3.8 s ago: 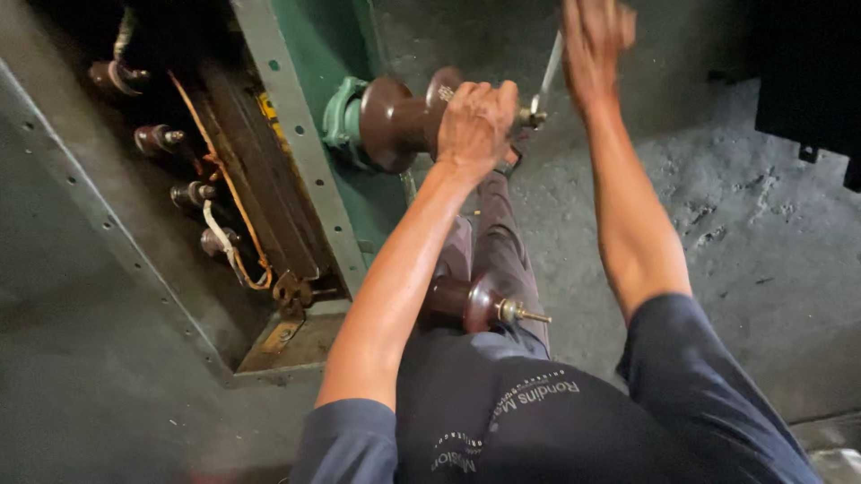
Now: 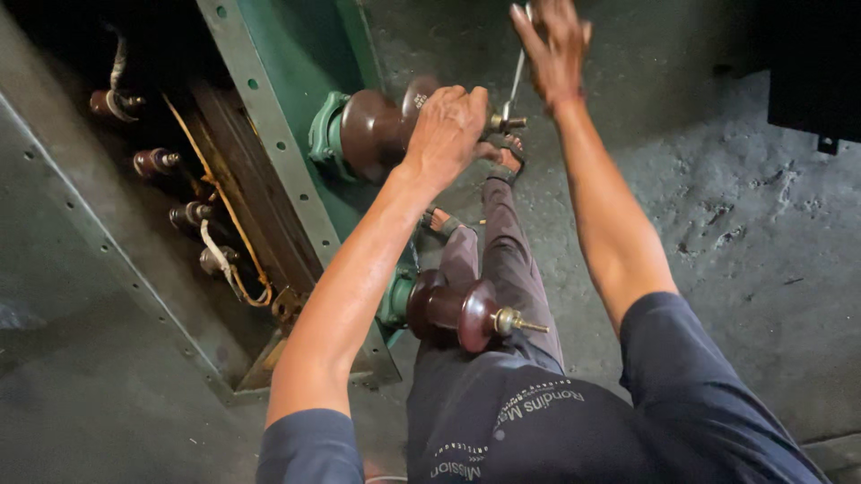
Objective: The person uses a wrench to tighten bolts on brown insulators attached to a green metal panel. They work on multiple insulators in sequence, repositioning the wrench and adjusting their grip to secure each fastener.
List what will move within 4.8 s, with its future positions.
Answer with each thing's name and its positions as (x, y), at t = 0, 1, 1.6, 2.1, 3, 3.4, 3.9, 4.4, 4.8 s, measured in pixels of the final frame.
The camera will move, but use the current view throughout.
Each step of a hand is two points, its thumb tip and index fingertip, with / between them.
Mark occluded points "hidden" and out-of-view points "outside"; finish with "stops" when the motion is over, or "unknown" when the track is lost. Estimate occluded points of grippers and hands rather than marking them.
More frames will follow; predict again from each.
silver metal wrench: (518, 70) (514, 80) (475, 147) (517, 196) (496, 49) (524, 174) (525, 86) (482, 48) (515, 186)
left hand: (492, 152)/(478, 113) (476, 117)/(476, 115) (480, 113)/(479, 102) (485, 131)/(477, 106) (485, 116)/(476, 104) (483, 116)/(471, 97) (484, 127)/(473, 104) (484, 122)/(471, 108) (476, 118)/(469, 104)
right hand: (524, 25)/(535, 21) (514, 4)/outside (467, 188)/(473, 167) (523, 240)/(516, 229) (470, 23)/(482, 4) (519, 229)/(527, 213) (536, 64)/(526, 46) (467, 25)/(492, 8) (510, 249)/(523, 247)

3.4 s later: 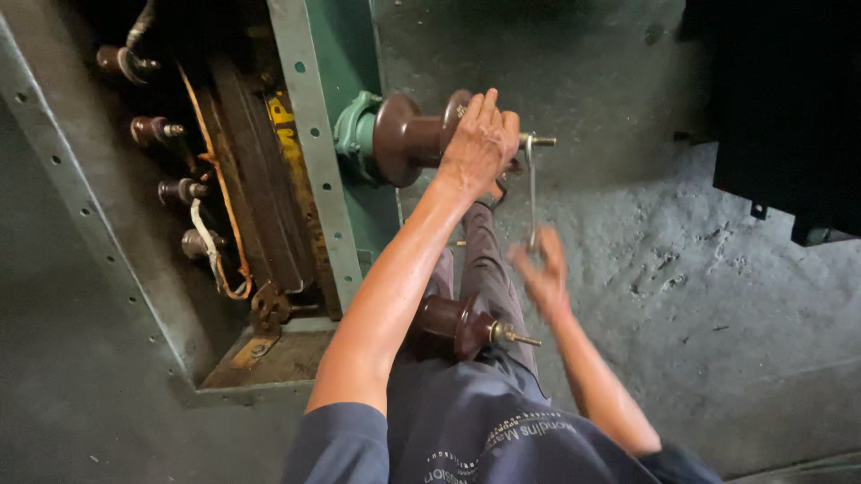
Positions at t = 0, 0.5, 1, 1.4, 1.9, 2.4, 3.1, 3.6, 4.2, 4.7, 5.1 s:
silver metal wrench: (531, 195) (543, 116) (518, 73) (525, 204) (539, 125) (505, 78) (502, 82) (515, 211) (547, 80) (516, 203) (537, 77)
left hand: (508, 135)/(500, 116) (506, 145)/(500, 122) (507, 141)/(496, 126) (502, 136)/(497, 122) (504, 163)/(498, 128) (502, 145)/(497, 129) (499, 141)/(495, 126) (500, 144)/(498, 129) (507, 168)/(507, 131) stops
right hand: (520, 246)/(530, 232) (556, 98)/(549, 80) (508, 51)/(532, 40) (513, 263)/(526, 262) (547, 109)/(548, 95) (504, 67)/(521, 50) (516, 67)/(527, 45) (494, 267)/(503, 268) (541, 24)/(551, 8) (491, 249)/(511, 259) (532, 31)/(536, 11)

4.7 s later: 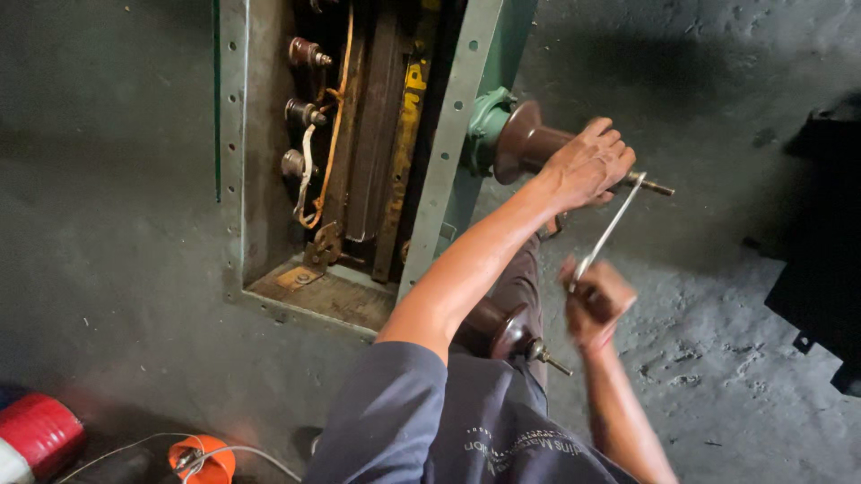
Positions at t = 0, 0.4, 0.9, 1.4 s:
silver metal wrench: (608, 231) (665, 129) (600, 239) hidden
right hand: (566, 264)/(581, 279) (680, 86)/(693, 70) (556, 267)/(577, 289) unknown

